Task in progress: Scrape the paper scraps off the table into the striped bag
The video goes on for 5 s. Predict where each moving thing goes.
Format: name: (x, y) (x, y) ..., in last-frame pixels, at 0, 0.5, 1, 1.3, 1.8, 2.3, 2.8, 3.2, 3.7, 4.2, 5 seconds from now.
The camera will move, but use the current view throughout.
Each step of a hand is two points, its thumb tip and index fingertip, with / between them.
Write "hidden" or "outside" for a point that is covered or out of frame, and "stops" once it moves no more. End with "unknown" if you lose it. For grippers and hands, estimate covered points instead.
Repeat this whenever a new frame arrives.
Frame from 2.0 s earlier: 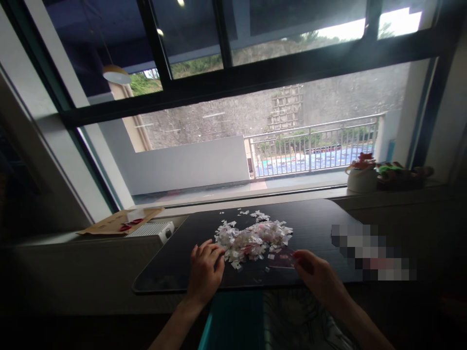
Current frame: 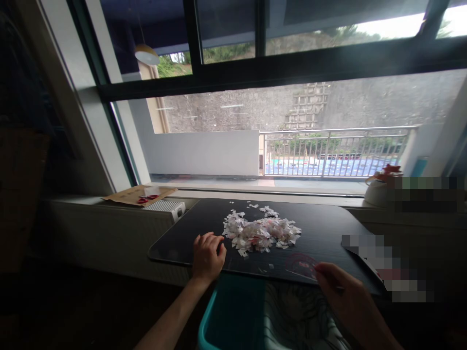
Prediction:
clear pink plastic protractor: (302, 266) (285, 259) (269, 268) (264, 267) (259, 249) (258, 248) (253, 256) (255, 248) (251, 256) (256, 249) (252, 261)
right hand: (318, 275)/(314, 273) (295, 268)/(293, 268) (284, 271)/(282, 271) (278, 270)/(276, 270) (271, 255)/(269, 255) (270, 255)/(268, 255) (266, 258)/(263, 258) (265, 249)/(263, 250) (264, 259)/(261, 261) (267, 251)/(265, 253) (265, 260)/(261, 262)

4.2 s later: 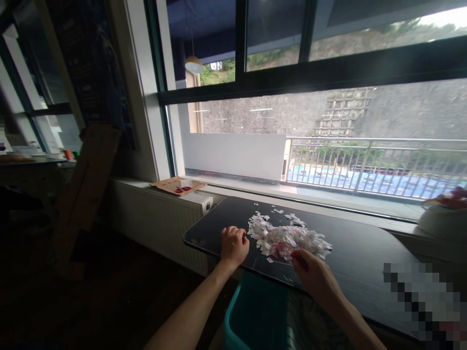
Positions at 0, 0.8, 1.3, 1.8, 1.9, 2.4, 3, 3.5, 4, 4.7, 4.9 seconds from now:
clear pink plastic protractor: (282, 253) (278, 263) (276, 247) (303, 262) (307, 260) (313, 259) (325, 274) (330, 278) (332, 283) (309, 255) (306, 258)
right hand: (294, 258)/(291, 259) (292, 266)/(287, 267) (290, 251)/(286, 255) (320, 268)/(317, 270) (322, 267)/(318, 268) (329, 267)/(324, 268) (342, 278)/(337, 279) (346, 283)/(341, 284) (351, 290)/(345, 289) (321, 256)/(315, 256) (324, 260)/(316, 258)

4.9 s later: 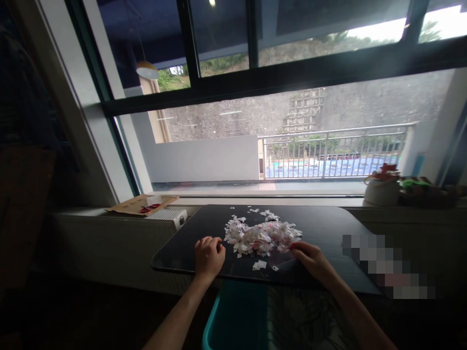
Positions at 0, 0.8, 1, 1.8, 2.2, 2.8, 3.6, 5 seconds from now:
clear pink plastic protractor: (280, 253) (289, 262) (290, 260) (279, 255) (278, 258) (282, 261) stops

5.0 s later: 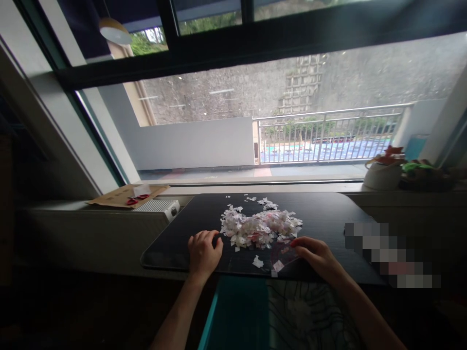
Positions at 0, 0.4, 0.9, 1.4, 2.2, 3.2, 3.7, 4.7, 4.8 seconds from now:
clear pink plastic protractor: (283, 255) (285, 253) (287, 254) (296, 255) (296, 258) (271, 246) (276, 246) (289, 247) (292, 247)
right hand: (295, 248)/(289, 247) (296, 246)/(289, 247) (299, 246)/(293, 246) (306, 246)/(300, 248) (306, 248)/(300, 251) (283, 247)/(278, 244) (284, 243)/(279, 241) (301, 241)/(296, 239) (304, 242)/(299, 239)

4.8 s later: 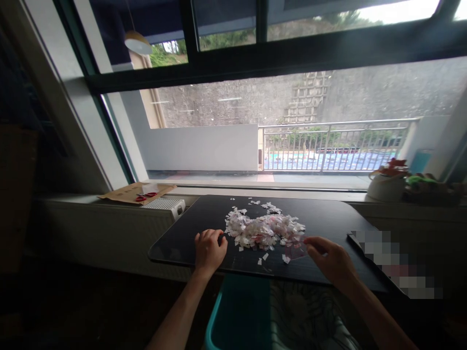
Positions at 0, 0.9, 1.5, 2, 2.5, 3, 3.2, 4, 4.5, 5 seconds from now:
clear pink plastic protractor: (295, 250) (302, 258) (308, 263) (304, 263) (282, 250) (294, 258) (287, 250) (312, 263) (310, 263) (313, 270)
right hand: (306, 245)/(301, 243) (318, 256)/(311, 255) (322, 262)/(315, 260) (319, 262)/(312, 260) (293, 250)/(286, 247) (308, 258)/(301, 255) (302, 253)/(294, 252) (328, 267)/(320, 264) (327, 268)/(320, 266) (329, 274)/(322, 273)

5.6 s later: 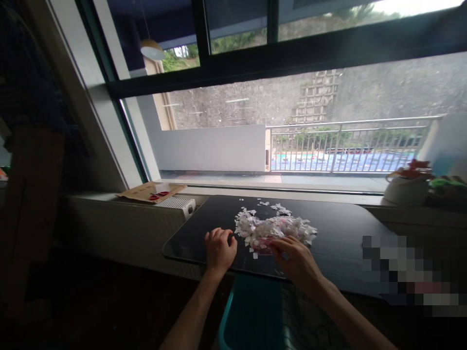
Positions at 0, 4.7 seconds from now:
clear pink plastic protractor: (263, 245) (358, 315)
left hand: (231, 238)/(233, 235) (260, 307)/(262, 291)
right hand: (276, 248)/(268, 247) (370, 314)/(362, 309)

